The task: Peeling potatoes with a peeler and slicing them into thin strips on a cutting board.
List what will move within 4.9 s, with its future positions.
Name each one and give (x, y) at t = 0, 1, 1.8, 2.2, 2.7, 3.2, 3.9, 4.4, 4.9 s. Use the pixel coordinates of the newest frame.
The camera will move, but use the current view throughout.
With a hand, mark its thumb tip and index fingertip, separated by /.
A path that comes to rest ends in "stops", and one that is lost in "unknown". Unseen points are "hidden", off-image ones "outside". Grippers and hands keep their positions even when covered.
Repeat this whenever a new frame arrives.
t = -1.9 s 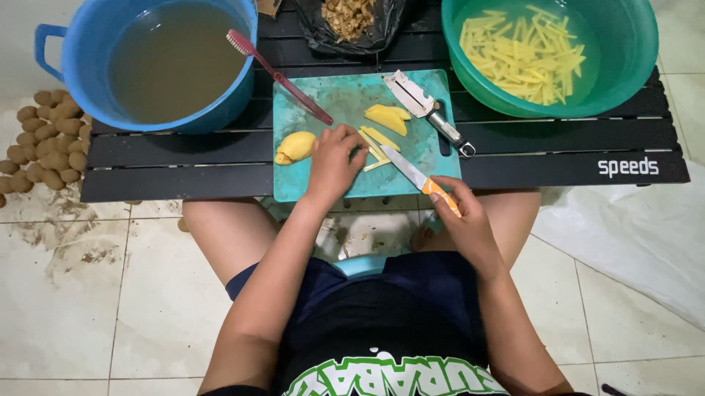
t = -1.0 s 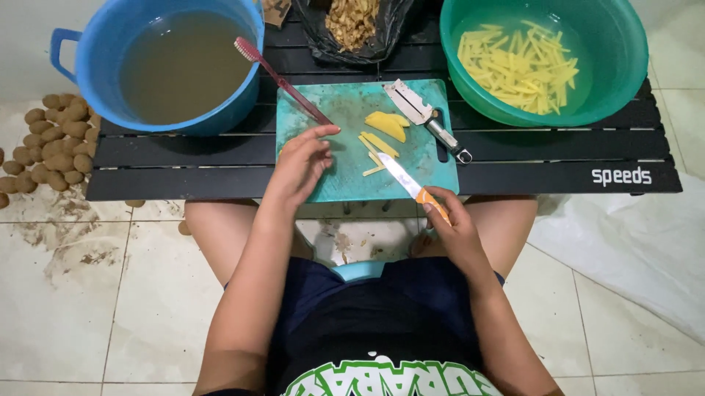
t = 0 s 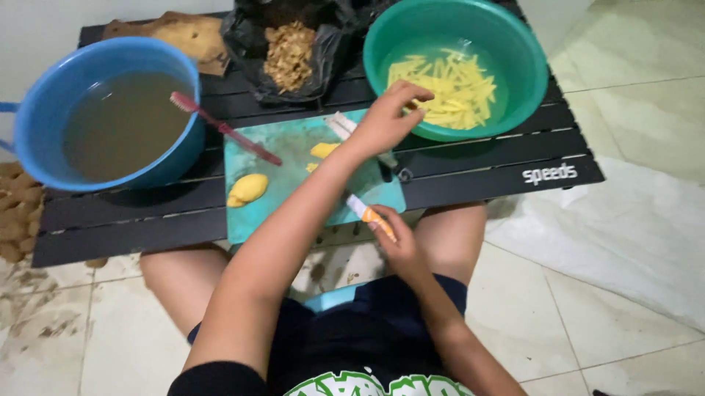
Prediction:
orange-handled knife: (366, 213) (377, 217) (377, 219) (377, 218) (377, 218) (377, 218) (376, 217) (351, 212) (364, 200)
left hand: (423, 112)/(434, 94) (459, 121)/(463, 98) (462, 37)/(457, 31) (441, 95)/(445, 78) (454, 72)/(452, 75) (445, 108)/(450, 101) (437, 61)/(444, 53) (417, 45)/(424, 32) (370, 102)/(373, 79)
right hand: (374, 223)/(371, 206) (379, 220)/(370, 210) (378, 221)/(370, 213) (380, 222)/(371, 212) (380, 221)/(371, 212) (381, 221)/(372, 211) (382, 221)/(371, 210) (365, 224)/(358, 214) (379, 218)/(377, 202)

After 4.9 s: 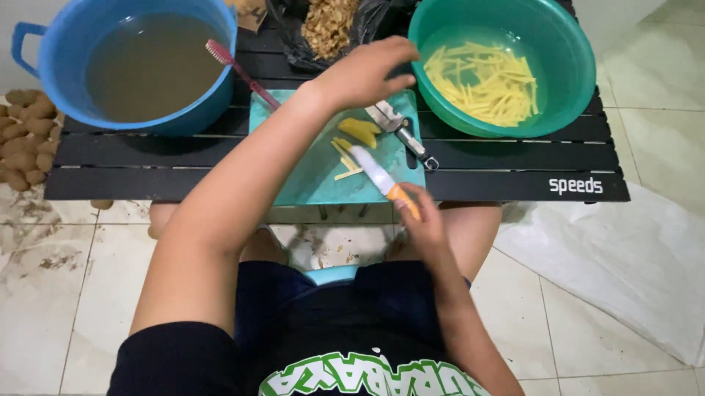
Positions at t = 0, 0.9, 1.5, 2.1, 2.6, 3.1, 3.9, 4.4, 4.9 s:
orange-handled knife: (386, 183) (426, 172) (430, 173) (449, 185) (431, 175) (398, 164) (383, 171) (385, 183) (373, 184)
small bunch of potato strips: (346, 156) (348, 164) (340, 118) hidden hidden hidden hidden hidden hidden
potato slice: (357, 132) (357, 132) (357, 132) (357, 132) (357, 132) (360, 132) (332, 161) (332, 160) (331, 151)
left hand: (413, 81)/(420, 57) (343, 173)/(345, 157) (340, 123)/(339, 114) (475, 5)/(460, 9) (358, 124)/(362, 113) (349, 145)/(355, 132) (327, 165)/(330, 148) (344, 171)/(329, 152) (324, 166)/(330, 158)
right hand: (399, 203)/(398, 187) (438, 193)/(437, 178) (444, 194)/(444, 177) (460, 204)/(458, 190) (445, 195)/(444, 183) (409, 182)/(409, 162) (398, 185)/(393, 164) (398, 200)/(395, 187) (384, 200)/(384, 188)

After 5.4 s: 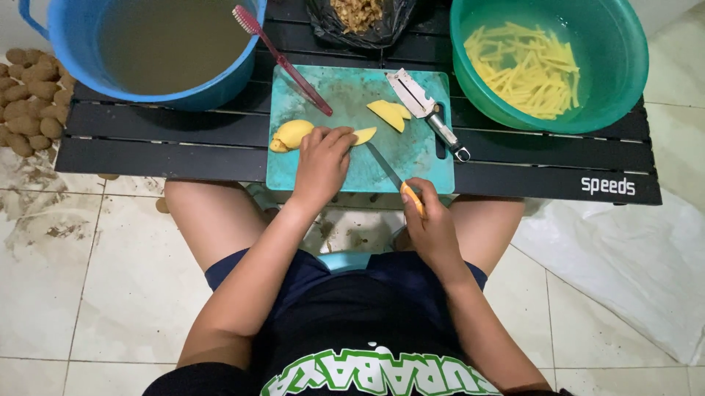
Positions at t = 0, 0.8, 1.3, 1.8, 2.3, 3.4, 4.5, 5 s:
orange-handled knife: (397, 180) (393, 175) (410, 176) (401, 179) (402, 179) (371, 177) stops
left hand: (345, 152)/(354, 142) (345, 152)/(354, 142) (349, 151)/(354, 142) (363, 157)/(354, 143) (353, 146)/(353, 145) (348, 141)/(349, 139) stops
right hand: (406, 199)/(406, 185) (404, 194)/(402, 182) (423, 190)/(419, 177) (406, 198)/(407, 183) (405, 199)/(407, 184) (374, 202)/(374, 187) (369, 196)/(370, 184) (370, 196)/(370, 183)

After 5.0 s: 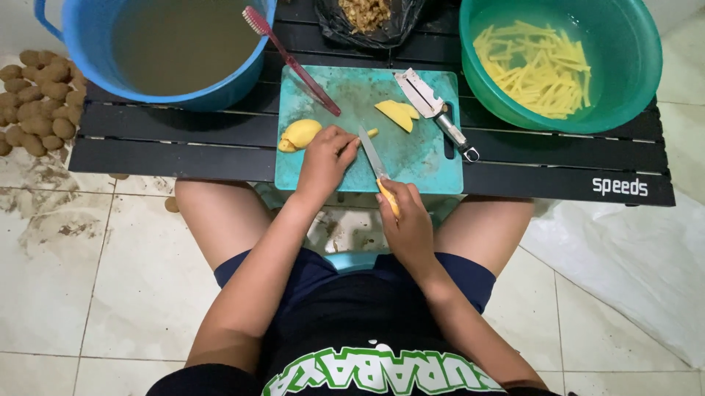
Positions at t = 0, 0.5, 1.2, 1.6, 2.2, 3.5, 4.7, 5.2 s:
orange-handled knife: (379, 173) (379, 173) (410, 166) (384, 173) (383, 172) (378, 173) (381, 177) (396, 175)
left hand: (357, 140)/(358, 140) (358, 139)/(357, 139) (356, 140)/(357, 140) (357, 141)/(357, 140) (358, 141)/(357, 141) (358, 141)/(356, 143) (360, 144)/(357, 144) (364, 154)/(360, 149)
right hand: (380, 195)/(380, 182) (379, 195)/(382, 184) (419, 184)/(419, 169) (388, 194)/(388, 177) (384, 195)/(383, 181) (377, 200)/(374, 190) (382, 196)/(379, 186) (398, 193)/(402, 185)

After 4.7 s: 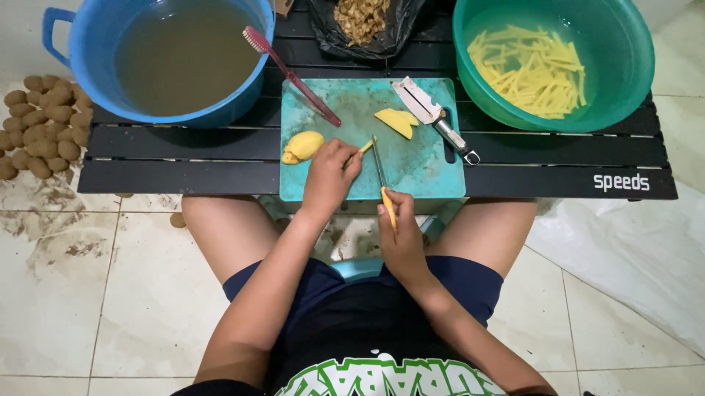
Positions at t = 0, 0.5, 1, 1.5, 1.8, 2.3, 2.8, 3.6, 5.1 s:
orange-handled knife: (383, 184) (398, 181) (400, 180) (396, 175) (395, 172) (400, 170) (547, 120) (506, 220) (451, 180)
left hand: (361, 152)/(359, 152) (365, 161)/(361, 157) (366, 161)/(361, 157) (363, 161)/(360, 157) (361, 160)/(360, 157) (359, 154)/(358, 153) (359, 155)/(357, 152) (356, 153)/(355, 152) (347, 155)/(338, 143)
right hand: (385, 203)/(382, 192) (402, 198)/(404, 191) (406, 197)/(407, 191) (398, 191)/(401, 185) (395, 189)/(399, 181) (397, 193)/(407, 180) (552, 141)/(565, 131) (516, 232)/(525, 226) (449, 204)/(459, 190)

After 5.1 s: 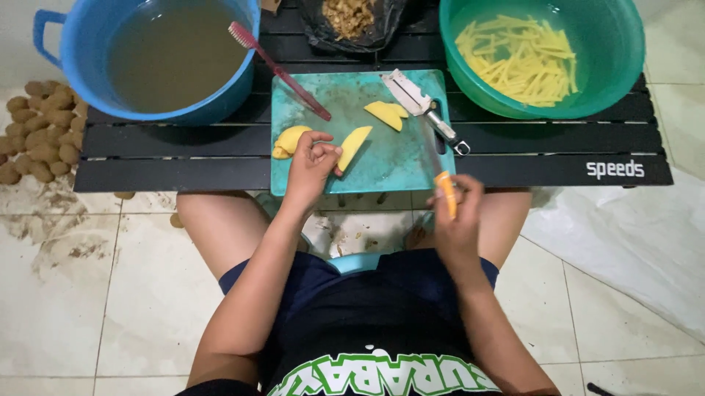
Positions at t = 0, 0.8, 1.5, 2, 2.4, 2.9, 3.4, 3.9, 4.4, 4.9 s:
orange-handled knife: (439, 171) (486, 205) (392, 171) (382, 147) (365, 134) (366, 148) (392, 187) (366, 141) (359, 142) (384, 184)
left hand: (338, 150)/(329, 138) (334, 151)/(324, 136) (344, 165)/(339, 143) (351, 153)/(351, 141) stops
right hand: (438, 195)/(448, 181) (489, 220)/(495, 215) (403, 189)/(403, 173) (391, 166)/(388, 149) (377, 150)/(372, 139) (375, 170)/(371, 158) (405, 209)/(401, 193) (376, 158)/(372, 149) (368, 162)/(362, 152) (401, 212)/(391, 192)

